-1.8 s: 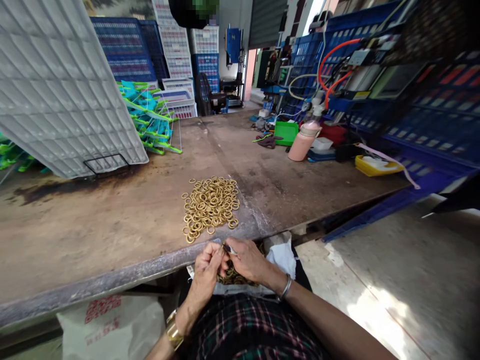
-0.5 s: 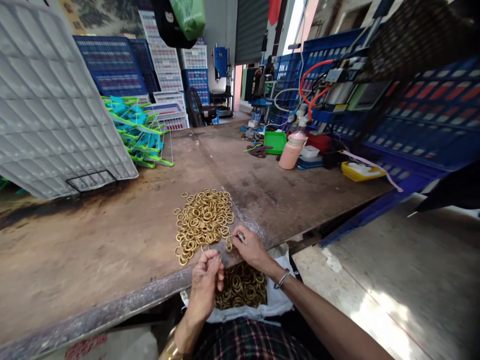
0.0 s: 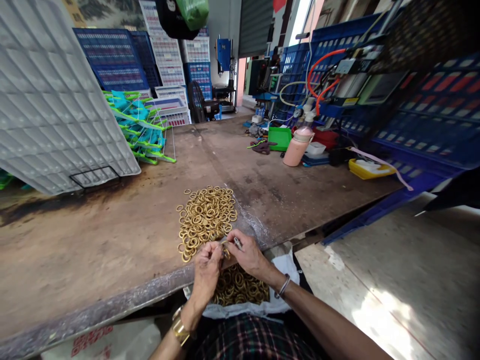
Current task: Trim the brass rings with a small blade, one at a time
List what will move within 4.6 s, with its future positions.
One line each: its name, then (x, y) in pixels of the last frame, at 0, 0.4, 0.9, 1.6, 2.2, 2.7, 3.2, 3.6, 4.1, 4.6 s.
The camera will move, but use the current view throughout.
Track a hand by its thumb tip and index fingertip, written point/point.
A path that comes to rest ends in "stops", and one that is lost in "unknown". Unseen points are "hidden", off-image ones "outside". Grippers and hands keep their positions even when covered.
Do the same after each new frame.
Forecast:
small trimming blade: (235, 242) (234, 242) (233, 246) (226, 251) (232, 243) (232, 247) (231, 246) (231, 245) (225, 258) (228, 256)
brass ring: (225, 247) (224, 247) (223, 247) (221, 252) (214, 248) (207, 245) stops
brass ring: hidden hidden hidden hidden (221, 251) (220, 257) (221, 260) stops
left hand: (222, 245)/(223, 253) (224, 247)/(226, 254) (222, 247)/(224, 255) (222, 250)/(222, 260) (216, 248)/(219, 256) (219, 254)/(217, 258) (220, 255)/(221, 259) (220, 256)/(221, 260) stops
right hand: (229, 243)/(228, 244) (225, 241)/(227, 250) (230, 246)/(225, 248) (232, 252)/(227, 249) (222, 247)/(223, 257) (223, 246)/(222, 252) (222, 247)/(225, 256) (224, 246)/(220, 253) (231, 262)/(224, 260) (234, 260)/(226, 256)

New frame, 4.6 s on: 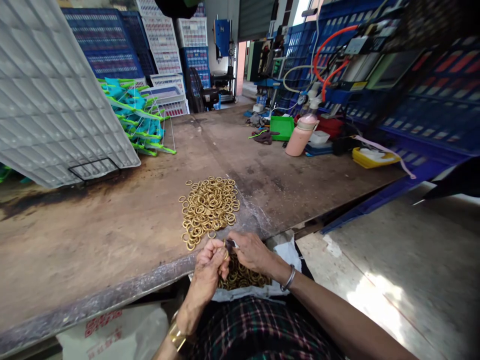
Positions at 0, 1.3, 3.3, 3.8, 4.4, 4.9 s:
small trimming blade: (232, 244) (229, 250) hidden (237, 220) (231, 236) (241, 220)

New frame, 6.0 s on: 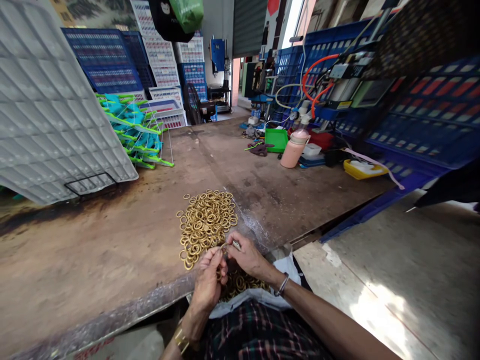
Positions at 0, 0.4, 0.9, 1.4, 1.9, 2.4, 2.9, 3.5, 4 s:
small trimming blade: (235, 244) (233, 245) (235, 244) (229, 256) (230, 233) (223, 229) (226, 241) (228, 241) (230, 239)
handful of brass rings: (219, 273) hidden hidden hidden (221, 279) (210, 272) (210, 262) (212, 267) (214, 271)
brass ring: hidden hidden hidden hidden (227, 253) (220, 247) (213, 241) (219, 249) (219, 248)
left hand: (221, 250)/(222, 254) (224, 254)/(227, 260) (225, 254)/(227, 260) (223, 253)/(225, 262) (225, 255)/(227, 265) (214, 253)/(214, 252) (212, 240)/(212, 245) (218, 247)/(219, 256) (215, 250)/(217, 258)
right hand: (229, 247)/(229, 249) (226, 246)/(229, 254) (228, 245)/(228, 253) (233, 258)/(229, 256) (235, 238)/(229, 232) (226, 233)/(220, 228) (225, 245)/(218, 241) (221, 242)/(220, 247) (223, 241)/(221, 247)

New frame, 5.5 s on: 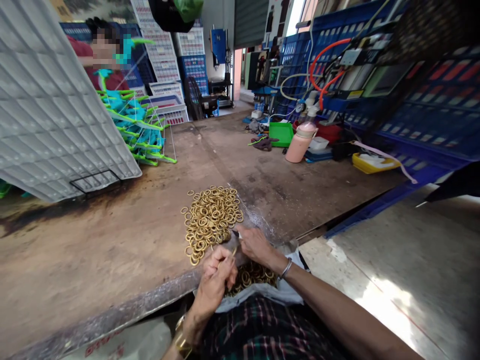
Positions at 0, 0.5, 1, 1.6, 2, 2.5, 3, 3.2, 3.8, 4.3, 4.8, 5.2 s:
small trimming blade: (236, 233) (225, 223) (234, 225) (233, 230) (235, 233) (234, 234) (230, 245) (230, 245) (234, 227) (228, 225) (228, 238) (229, 233)
left hand: (231, 253)/(230, 263) (217, 248)/(219, 243) (218, 245)/(216, 245) (225, 244)/(227, 236) (222, 244)/(225, 246) (221, 243)/(226, 252) (221, 244)/(224, 254) (222, 245)/(225, 255) (219, 247)/(220, 255) (214, 245)/(215, 246) (218, 241)/(218, 243) (218, 244)/(222, 247)
right hand: (243, 240)/(236, 233) (225, 226)/(224, 224) (229, 225)/(228, 228) (226, 242)/(224, 241) (226, 235)/(229, 244) (225, 234)/(227, 246) (230, 247)/(227, 249) (232, 248)/(227, 249) (236, 231)/(231, 228) (230, 228)/(227, 225) (224, 240)/(221, 239) (219, 236)/(222, 242)

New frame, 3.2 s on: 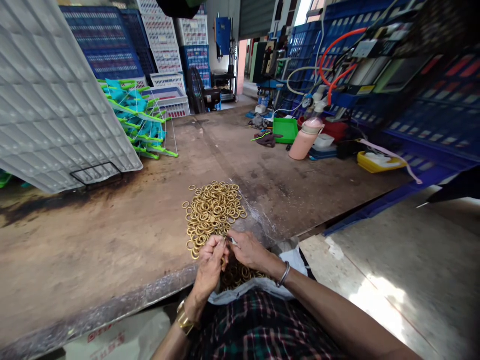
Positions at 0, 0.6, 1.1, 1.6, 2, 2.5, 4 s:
small trimming blade: (232, 241) (235, 223) (230, 220) (230, 234) (231, 229) stops
handful of brass rings: (223, 261) (218, 265) (213, 258) (218, 258) (216, 261) (215, 261) (216, 273)
left hand: (224, 241)/(227, 250) (222, 243)/(222, 251) (216, 241)/(217, 241) (220, 236)/(220, 238) (221, 239)/(224, 242) (219, 240)/(222, 245) (223, 248)/(221, 255)
right hand: (233, 244)/(229, 244) (237, 227)/(233, 224) (232, 223)/(229, 220) (226, 235)/(223, 235) (221, 232)/(224, 238) (222, 234)/(223, 238) (240, 236)/(233, 230)

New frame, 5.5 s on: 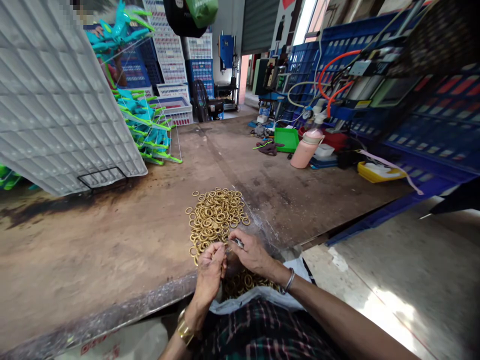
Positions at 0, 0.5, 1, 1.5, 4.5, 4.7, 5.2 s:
small trimming blade: (239, 242) (237, 241) (239, 239) (230, 251) (244, 224) (253, 229) (255, 246)
right hand: (230, 242)/(229, 244) (228, 242)/(229, 248) (231, 239)/(229, 246) (236, 255)/(230, 251) (243, 228)/(238, 223) (248, 231)/(243, 231) (243, 251)/(244, 257)

